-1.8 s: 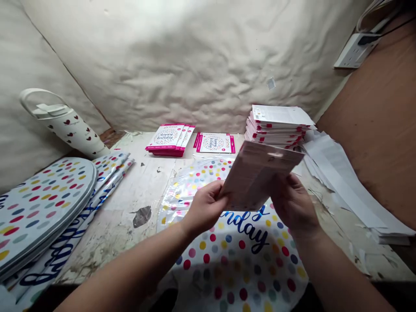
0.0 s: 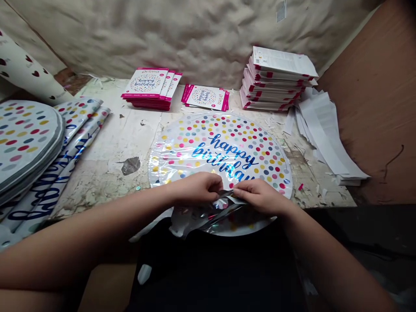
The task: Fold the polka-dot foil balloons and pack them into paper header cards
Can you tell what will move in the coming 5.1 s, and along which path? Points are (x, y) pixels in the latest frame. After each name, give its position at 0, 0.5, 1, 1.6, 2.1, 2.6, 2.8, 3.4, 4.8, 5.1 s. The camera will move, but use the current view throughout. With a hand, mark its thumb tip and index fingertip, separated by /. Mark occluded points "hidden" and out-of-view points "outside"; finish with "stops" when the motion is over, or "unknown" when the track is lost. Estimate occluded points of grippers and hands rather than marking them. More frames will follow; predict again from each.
polka-dot happy birthday foil balloon: (221, 160) (221, 163) (218, 158) (213, 155) (218, 171) (221, 141) (225, 139) (224, 141) (189, 134) (191, 134)
left hand: (220, 201)/(220, 200) (197, 191)/(182, 203) (203, 210)/(216, 200) (178, 222)/(170, 211) (168, 188)/(184, 185) (174, 138)/(171, 145) (190, 143)/(189, 132) (210, 173)/(209, 155) (196, 192)/(197, 173) (170, 172)/(175, 166)
right hand: (234, 192)/(237, 203) (214, 215)/(213, 198) (207, 199)/(223, 191) (229, 174)/(243, 177) (285, 195)/(280, 177) (273, 148)/(274, 156) (269, 145)/(274, 151) (280, 163)/(289, 151) (185, 152)/(185, 141) (185, 167)/(185, 151)

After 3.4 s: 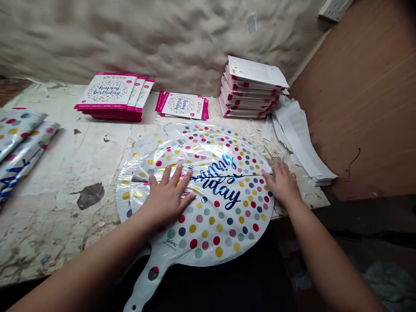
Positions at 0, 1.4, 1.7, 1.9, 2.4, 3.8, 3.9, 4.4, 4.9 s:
polka-dot happy birthday foil balloon: (205, 156) (169, 153) (169, 152) (173, 154) (201, 101) (195, 193) (195, 194) (197, 196) (197, 198)
left hand: (193, 193)/(190, 171) (177, 219)/(178, 195) (143, 201)/(149, 190) (138, 183)/(138, 187) (169, 203)/(173, 182) (180, 142)/(181, 144) (170, 142)/(169, 138) (178, 154)/(184, 146) (190, 167)/(195, 152)
right hand: (263, 172)/(270, 160) (161, 173)/(160, 159) (163, 190)/(162, 170) (157, 192)/(162, 167) (234, 123)/(222, 108) (223, 214)/(206, 208) (222, 214)/(207, 210) (224, 215)/(207, 212) (224, 217)/(206, 214)

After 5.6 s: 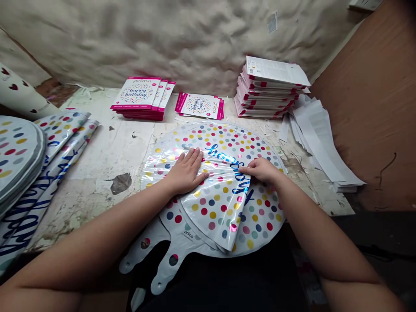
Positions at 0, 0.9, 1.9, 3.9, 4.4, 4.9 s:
polka-dot happy birthday foil balloon: (216, 198) (214, 197) (217, 196) (225, 177) (227, 173) (224, 182)
left hand: (209, 173)/(203, 154) (223, 179)/(221, 158) (237, 198)/(241, 180) (214, 205)/(224, 174) (221, 197)/(233, 175) (215, 177)/(225, 162)
right hand: (237, 170)/(251, 176) (244, 212)/(232, 209) (255, 211)/(243, 215) (276, 105)/(270, 121) (251, 116)/(251, 117) (253, 212)/(237, 206)

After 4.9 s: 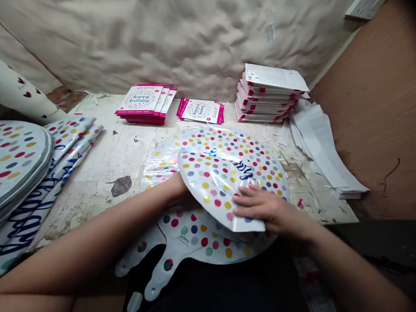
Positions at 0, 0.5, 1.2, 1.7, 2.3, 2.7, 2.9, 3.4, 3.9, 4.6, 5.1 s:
polka-dot happy birthday foil balloon: (221, 186) (214, 195) (219, 191) (220, 191) (210, 181) (210, 180) (206, 181) (210, 180) (207, 177) (220, 215) (225, 184)
left hand: (213, 181)/(223, 166) (219, 176)/(229, 171) (241, 187)/(244, 173) (247, 196)/(250, 168) (182, 173)/(189, 163) (220, 222)/(221, 194) (218, 222)/(220, 194) (219, 207)/(217, 185) (206, 201)/(207, 186) (210, 215)/(225, 210) (210, 195)/(204, 201)
right hand: (249, 217)/(233, 211) (246, 222)/(234, 224) (249, 163)/(247, 165) (249, 215)/(240, 195) (242, 168)/(245, 179) (235, 175)/(237, 166) (226, 208)/(231, 178) (239, 201)/(229, 197) (238, 188)/(228, 181) (234, 213)/(219, 200) (236, 190)/(238, 199)

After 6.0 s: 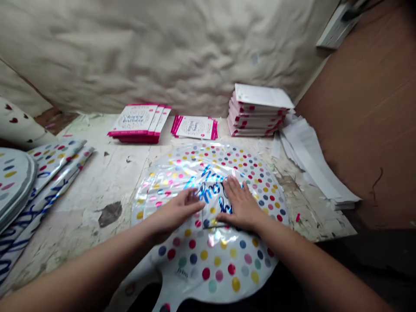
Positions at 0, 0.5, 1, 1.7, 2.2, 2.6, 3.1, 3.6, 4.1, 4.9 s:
polka-dot happy birthday foil balloon: (216, 201) (209, 189) (236, 252) (256, 176) (261, 178) (256, 194) (243, 192) (224, 161) hidden hidden
pink and white paper balloon packet: (263, 96) (261, 92) (213, 199) (212, 223) (213, 217) (210, 222) (213, 218) (224, 178) (222, 188) (230, 238)
left hand: (208, 206)/(206, 191) (202, 196)/(206, 185) (218, 256)/(226, 252) (231, 197)/(232, 195) (235, 204)/(235, 201) (238, 211)/(239, 206) (237, 201)/(235, 198) (206, 189)/(198, 149) (211, 193)/(211, 167) (219, 222)/(215, 245)
right hand: (217, 215)/(223, 181) (250, 117)/(254, 97) (227, 231)/(221, 231) (263, 180)/(266, 182) (272, 186)/(271, 189) (266, 198)/(267, 201) (251, 199)/(252, 180) (234, 188)/(238, 169) (243, 185)/(242, 170) (222, 206)/(219, 210)

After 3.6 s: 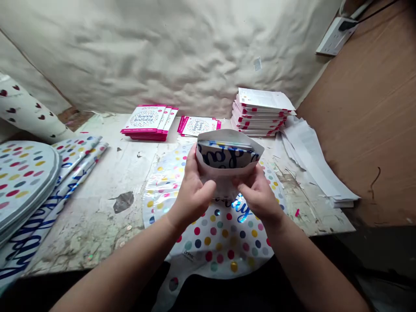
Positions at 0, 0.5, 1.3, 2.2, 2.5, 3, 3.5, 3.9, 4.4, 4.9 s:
pink and white paper balloon packet: (228, 169) (225, 178) (230, 224) (228, 206) (233, 204) (229, 193) (226, 192) (223, 189) (223, 192) (250, 150)
left hand: (211, 179)/(205, 144) (216, 182)/(217, 160) (223, 211)/(218, 230) (224, 244)/(230, 254) (214, 249)/(224, 215) (212, 206)/(221, 203) (212, 203)/(212, 210) (215, 204)/(214, 204) (214, 201)/(212, 196) (222, 168)/(224, 151)
right hand: (236, 179)/(240, 162) (244, 175)/(243, 163) (225, 197)/(222, 201) (303, 214)/(297, 212) (216, 252)/(229, 210) (234, 223)/(227, 213) (231, 222)/(220, 208) (224, 218)/(221, 208) (252, 214)/(260, 220) (269, 150)/(264, 143)

